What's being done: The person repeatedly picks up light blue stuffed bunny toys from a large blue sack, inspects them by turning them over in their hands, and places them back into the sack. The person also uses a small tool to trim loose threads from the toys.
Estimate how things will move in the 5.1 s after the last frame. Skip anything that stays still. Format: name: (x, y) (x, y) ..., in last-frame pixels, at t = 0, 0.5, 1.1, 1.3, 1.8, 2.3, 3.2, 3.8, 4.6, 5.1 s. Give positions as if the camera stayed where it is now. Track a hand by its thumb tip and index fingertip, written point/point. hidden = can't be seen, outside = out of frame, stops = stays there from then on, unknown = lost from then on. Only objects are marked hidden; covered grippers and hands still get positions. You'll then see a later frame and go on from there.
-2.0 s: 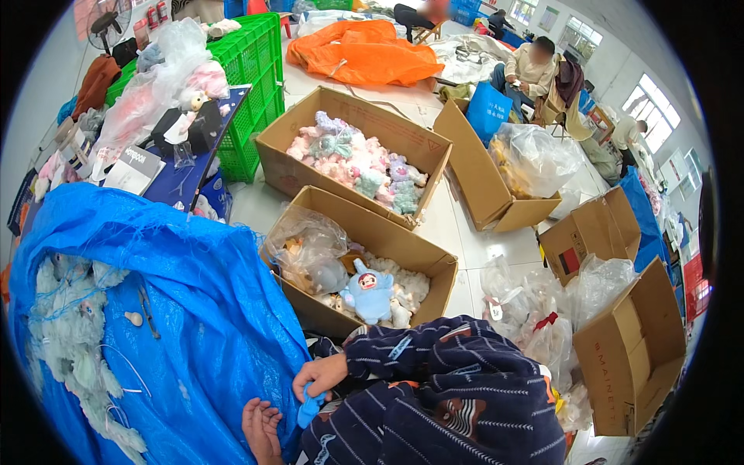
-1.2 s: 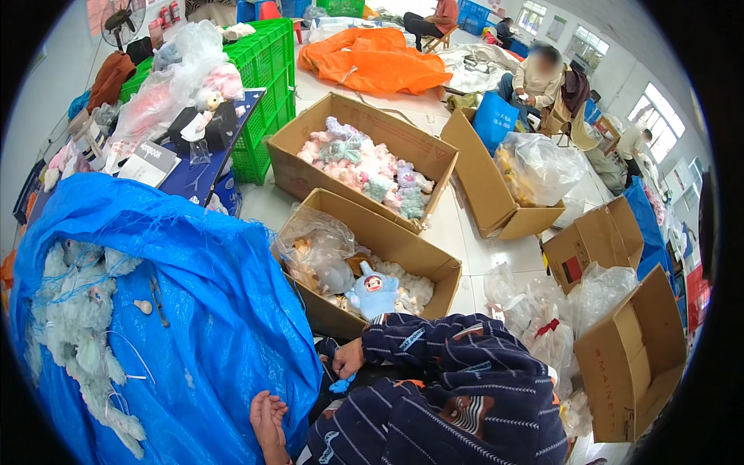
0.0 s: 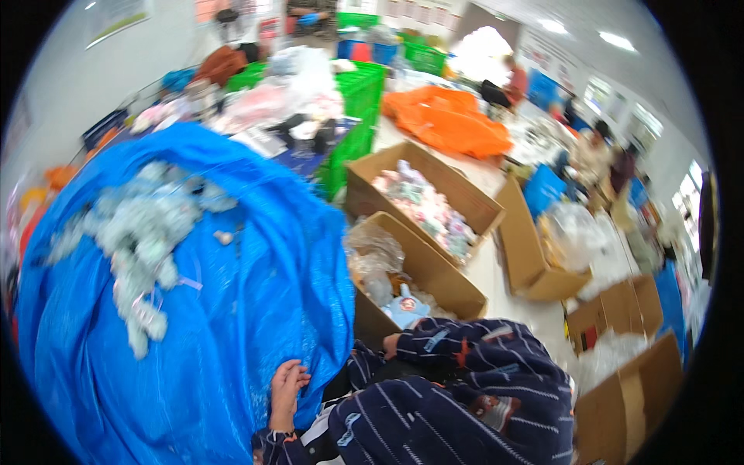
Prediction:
blue rubber glove: hidden hidden hidden hidden hidden (353, 247) (339, 226) (336, 235) stops
right hand: (375, 360)/(386, 355) (384, 360)/(384, 359) (380, 359)/(381, 361) (378, 359)/(381, 360) (378, 355)/(385, 355) (361, 244)/(353, 245) (344, 237)/(335, 221) (347, 228)/(336, 235) (339, 239)/(333, 226) (339, 239)/(331, 233)

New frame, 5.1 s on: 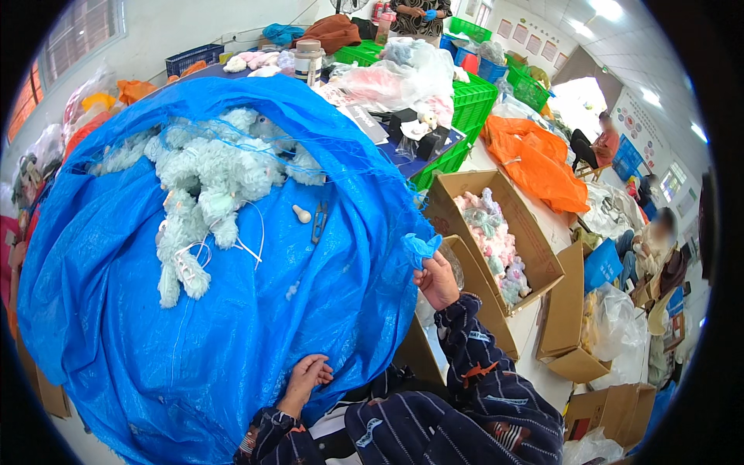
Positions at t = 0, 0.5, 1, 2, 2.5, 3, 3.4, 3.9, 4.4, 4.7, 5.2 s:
blue rubber glove: (421, 249) (418, 252) (407, 271) (396, 381) (400, 391) (399, 386) (398, 381) hidden hidden hidden hidden
light blue plush bunny: (181, 228) (181, 228) (181, 228) (181, 228) (181, 228) (181, 228) (181, 228) (181, 228) (181, 228) (174, 231) (202, 286)
left hand: (320, 360)/(326, 359) (320, 360)/(326, 359) (319, 361)/(325, 359) (319, 358)/(324, 358) (320, 365)/(325, 361) (320, 370)/(324, 365) (316, 369)/(319, 366) (324, 374)/(327, 368) (250, 373)/(250, 355) (179, 289)/(162, 275) (250, 342)/(233, 342)
right hand: (423, 257)/(417, 247) (423, 261)/(418, 253) (412, 277)/(407, 271) (400, 382)/(394, 385) (401, 382)/(399, 379) (414, 381)/(413, 375) (396, 388)/(401, 384) (406, 368)/(407, 359) (406, 362)/(407, 356) (406, 363)/(401, 356) (285, 364)/(270, 326)

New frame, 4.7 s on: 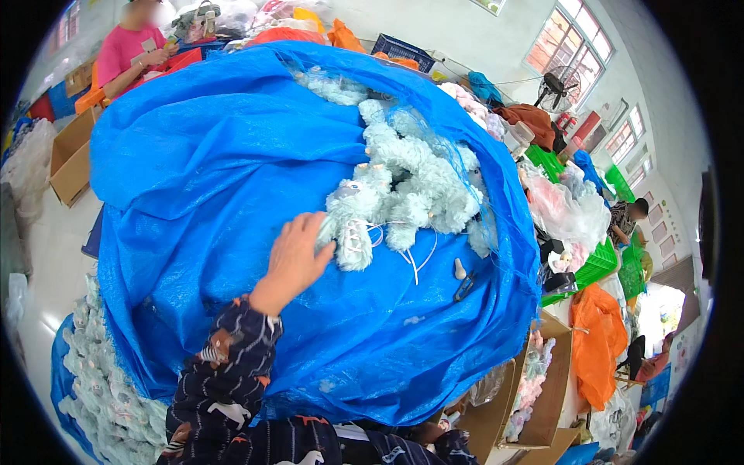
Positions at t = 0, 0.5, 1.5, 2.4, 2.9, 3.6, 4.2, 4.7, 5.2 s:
light blue plush bunny: (362, 198) (364, 265) (388, 391) (370, 383) (375, 367) (341, 337) stops
left hand: (330, 246)/(326, 222) (369, 339)/(358, 330) (351, 393)/(360, 385) (366, 356)/(374, 344) (341, 391)/(348, 375) (346, 374)/(352, 353) (339, 362)/(348, 352) (335, 368)/(344, 357) (337, 364)/(347, 352)
right hand: (407, 426)/(406, 418) (365, 370)/(382, 336) (415, 381)/(415, 359) (361, 404)/(381, 365) (365, 388)/(380, 361) (399, 399)/(410, 358) outside outside outside

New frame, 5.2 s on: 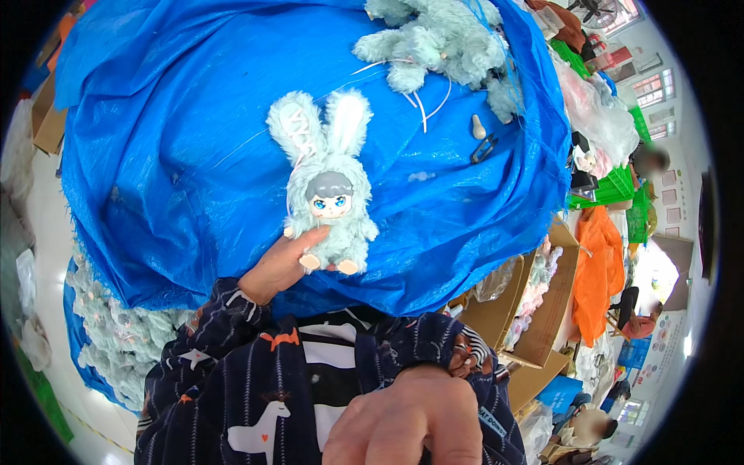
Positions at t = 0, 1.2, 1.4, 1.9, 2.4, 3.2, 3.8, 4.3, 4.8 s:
light blue plush bunny: (329, 194) (337, 208) (341, 212) (354, 227) (337, 228) (294, 216) (247, 206) (232, 200) (288, 203)
left hand: (324, 232)/(338, 219) (342, 259)/(342, 220) (345, 264)/(350, 222) (342, 269)/(348, 236) (328, 262)/(329, 224) (301, 264)/(308, 246) (273, 264)/(285, 248) (270, 252)/(275, 230) (323, 253)/(323, 227)
right hand: outside (361, 250)/(374, 223) (372, 250)/(377, 244) (390, 244)/(378, 247) (364, 253)/(359, 242) (329, 265)/(334, 242) (313, 270)/(319, 262) (319, 267)/(323, 247) (315, 282)/(317, 267)

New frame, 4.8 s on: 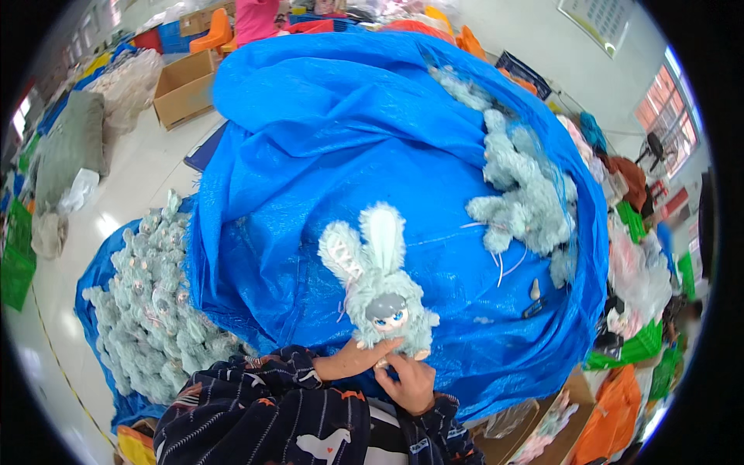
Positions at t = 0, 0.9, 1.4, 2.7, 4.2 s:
light blue plush bunny: (385, 305) (139, 235) hidden hidden hidden
light blue plush bunny: hidden hidden hidden (531, 226) (409, 358)
left hand: (395, 349)/(402, 331) (162, 258)/(172, 251) (145, 312)/(133, 306) (384, 334)/(392, 316) (413, 338)/(419, 333)
right hand: (379, 368)/(388, 357) (508, 309)/(503, 304) (461, 319)/(456, 319) (527, 252)/(534, 246) (441, 351)/(449, 332)

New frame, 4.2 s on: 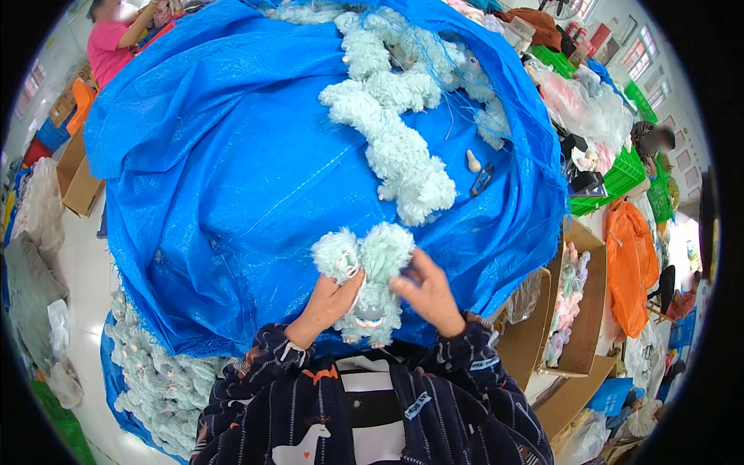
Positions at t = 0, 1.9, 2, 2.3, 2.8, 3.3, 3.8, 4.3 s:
light blue plush bunny: (367, 296) (340, 242) (342, 239) (335, 236) (334, 251) (345, 228) (343, 231) (254, 245)
left hand: (362, 274)/(366, 265) (336, 272)/(328, 252) (335, 270)/(326, 248) (319, 270)/(316, 253) (328, 281)/(321, 259) (355, 264)/(355, 243) (347, 273)/(350, 255) (251, 301)/(263, 268)
right hand: (393, 275)/(394, 251) (378, 281)/(375, 272) (379, 277)/(374, 269) (381, 273)/(375, 276) (385, 266)/(380, 276) (371, 296)/(378, 268) (388, 276)/(382, 275) (361, 288)/(364, 263)

